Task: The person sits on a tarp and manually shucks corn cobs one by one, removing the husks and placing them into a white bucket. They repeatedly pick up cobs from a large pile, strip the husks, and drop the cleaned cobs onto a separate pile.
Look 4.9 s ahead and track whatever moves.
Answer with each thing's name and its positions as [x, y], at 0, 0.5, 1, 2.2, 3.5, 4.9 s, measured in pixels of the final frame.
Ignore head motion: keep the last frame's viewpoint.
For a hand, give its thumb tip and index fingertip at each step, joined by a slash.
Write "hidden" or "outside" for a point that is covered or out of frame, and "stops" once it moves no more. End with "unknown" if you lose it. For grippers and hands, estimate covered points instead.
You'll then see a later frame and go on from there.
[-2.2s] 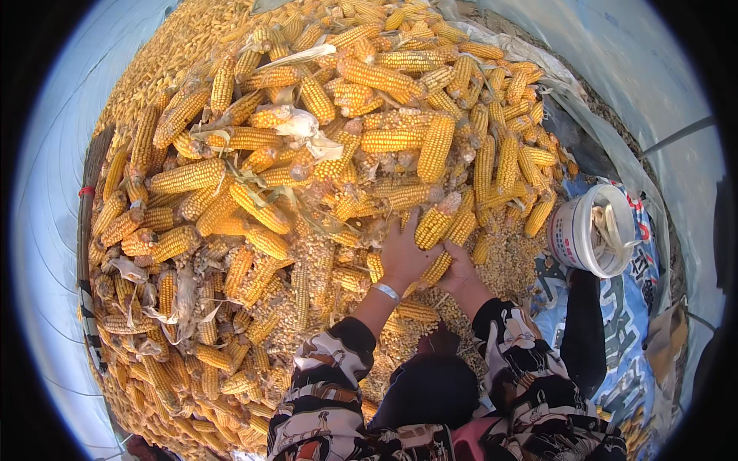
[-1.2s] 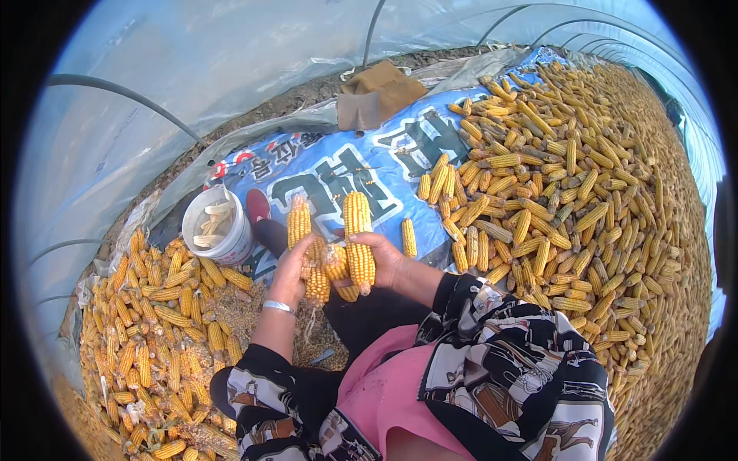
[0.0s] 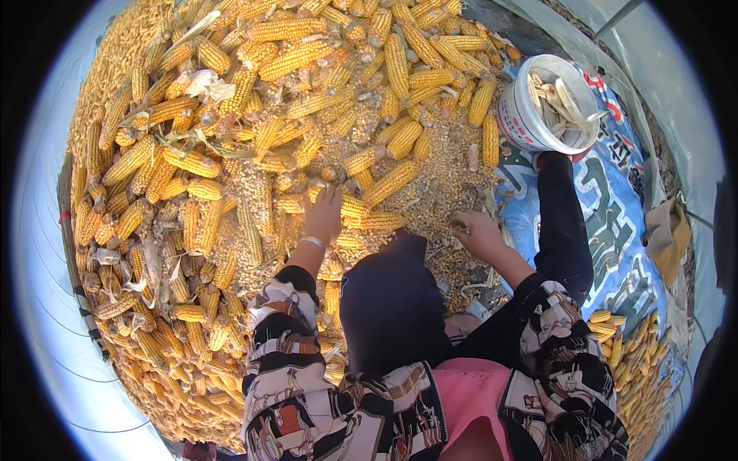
pair of yellow corn cobs: [387, 184] [391, 160] [413, 137] [453, 203] hidden hidden
left hand: [333, 216]/[336, 193] [374, 190]/[366, 170] [400, 140]/[393, 133] [434, 207]/[424, 195] [349, 254]/[342, 246] [391, 247]/[389, 246]
right hand: [458, 234]/[455, 222] [405, 199]/[399, 186] [425, 145]/[424, 144] [449, 225]/[438, 210] [528, 273]/[526, 266] [376, 214]/[368, 204]

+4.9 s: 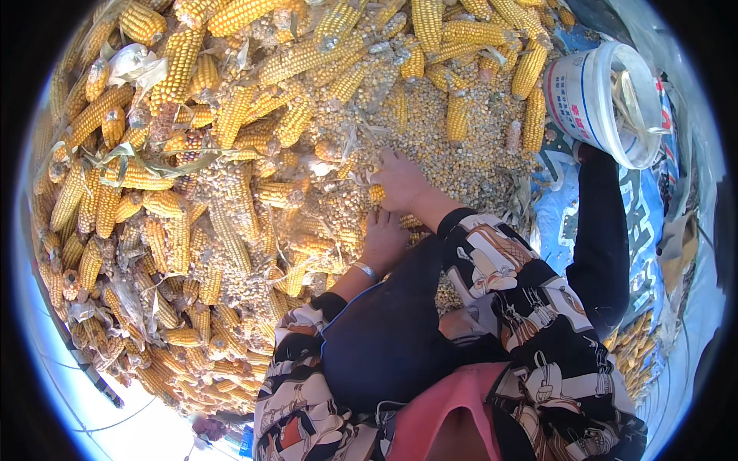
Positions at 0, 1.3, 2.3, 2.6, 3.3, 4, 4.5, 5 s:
straw hand broom with taped handle: [72, 346] [72, 346] [72, 346] [72, 346] [72, 346] [72, 346] [72, 346] [56, 343]
short yellow corn cob: [377, 192] [517, 296] hidden hidden hidden hidden hidden hidden
handful of small corn cobs: [398, 222] [339, 206] outside hidden hidden hidden hidden hidden
left hand: [404, 238]/[402, 235] [350, 258]/[343, 234] unknown
right hand: [387, 200]/[377, 187] [523, 277]/[519, 279] [556, 372]/[555, 361] [525, 339]/[523, 332] [592, 381]/[594, 376] [558, 280]/[556, 279] [562, 263]/[558, 255] [569, 266]/[568, 258]

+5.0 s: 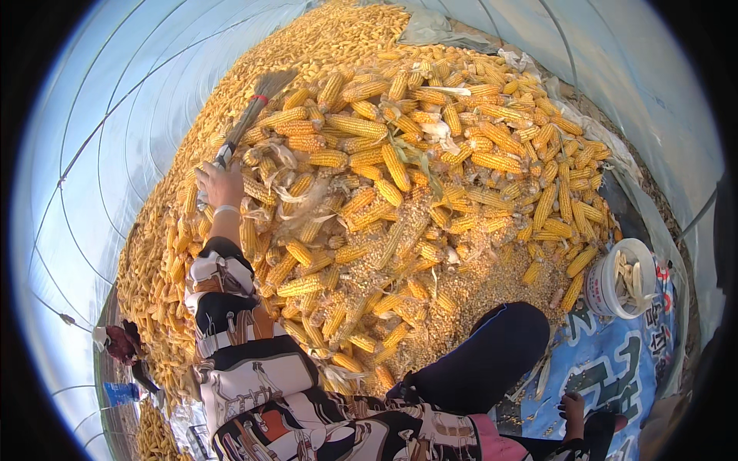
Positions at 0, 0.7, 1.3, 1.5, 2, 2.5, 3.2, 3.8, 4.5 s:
straw hand broom with taped handle: [240, 129] [244, 126] [360, 201] [521, 283] [580, 354] [514, 420] [530, 407] [546, 376] [581, 399]
left hand: [239, 163]/[206, 162] [225, 163]/[231, 172] [389, 327]/[392, 311] [477, 428]/[487, 409] [601, 356]/[600, 348] [506, 428]/[529, 413] [528, 418]/[540, 401] [553, 386]/[557, 373] [587, 415]/[592, 407]
right hand: [564, 398]/[565, 395] [571, 400]/[572, 398] [597, 327]/[590, 308] [515, 297]/[528, 272] [551, 398]/[574, 383] outside [594, 449]/[599, 446] [587, 450]/[594, 445] [555, 454]/[568, 440]

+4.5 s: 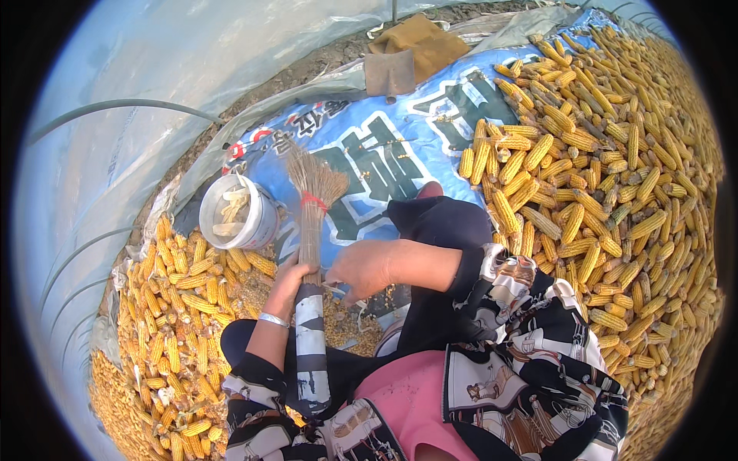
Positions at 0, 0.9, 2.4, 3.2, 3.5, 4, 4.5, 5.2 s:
straw hand broom with taped handle: [309, 271] [302, 269] [306, 174] [282, 303] [357, 342] [301, 381] [303, 373] outside
left hand: [317, 264]/[320, 247] [311, 254]/[314, 252] [310, 178]/[331, 160] [273, 319]/[281, 297] [361, 342]/[360, 332] [311, 385]/[302, 360] [321, 373]/[310, 356] outside
right hand: [355, 300]/[343, 282] [377, 282]/[373, 279] [367, 266]/[363, 264] [393, 250]/[392, 234] [368, 260]/[364, 244] [345, 263]/[335, 244] [367, 261]/[357, 243] [292, 252]/[288, 244]

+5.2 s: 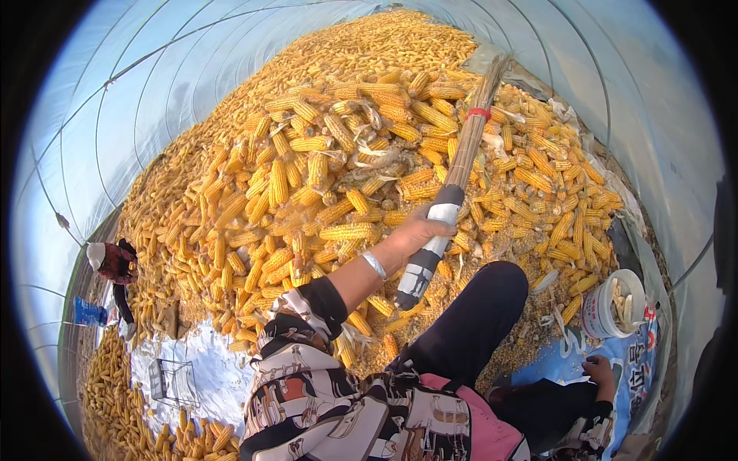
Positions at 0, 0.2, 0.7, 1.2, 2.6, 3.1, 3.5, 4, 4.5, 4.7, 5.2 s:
straw hand broom with taped handle: [458, 175] [370, 81] [377, 104] [332, 98] stops
round white seat: hidden hidden hidden hidden [458, 411] [462, 360] stops
left hand: [454, 225]/[451, 209] [366, 112]/[370, 112] [384, 119]/[390, 123] [323, 95]/[335, 103] [466, 407]/[440, 388] [465, 355]/[444, 339] [465, 362]/[463, 356] [579, 257]/[583, 257] [522, 174]/[534, 153] [518, 169]/[539, 151] [519, 177]/[535, 161]

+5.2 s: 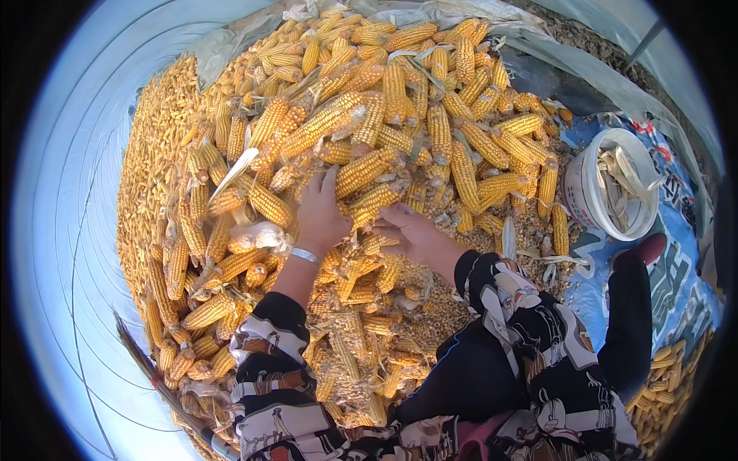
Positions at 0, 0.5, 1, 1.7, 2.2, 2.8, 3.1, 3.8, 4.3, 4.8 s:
bunch of three yellow corn cobs: [367, 187] [483, 255] hidden hidden hidden hidden hidden hidden hidden hidden
pair of yellow corn cobs: hidden hidden hidden hidden [318, 232] [318, 240] [330, 295] [649, 435] hidden hidden
yellow corn cob: hidden hidden hidden hidden [415, 209] [418, 206] [472, 305] hidden hidden hidden
dry corn husk strip: hidden hidden hidden hidden hidden hidden [275, 299] hidden hidden [311, 277]
left hand: [344, 216]/[334, 169] [465, 270]/[465, 246] unknown
right hand: [380, 208]/[388, 209] [497, 236]/[482, 231] [666, 423]/[676, 395] [649, 363]/[647, 356] [539, 299]/[536, 295] [417, 216]/[437, 205] [486, 316]/[470, 290] [640, 438]/[655, 415] [626, 376]/[627, 363] [493, 304]/[492, 294]

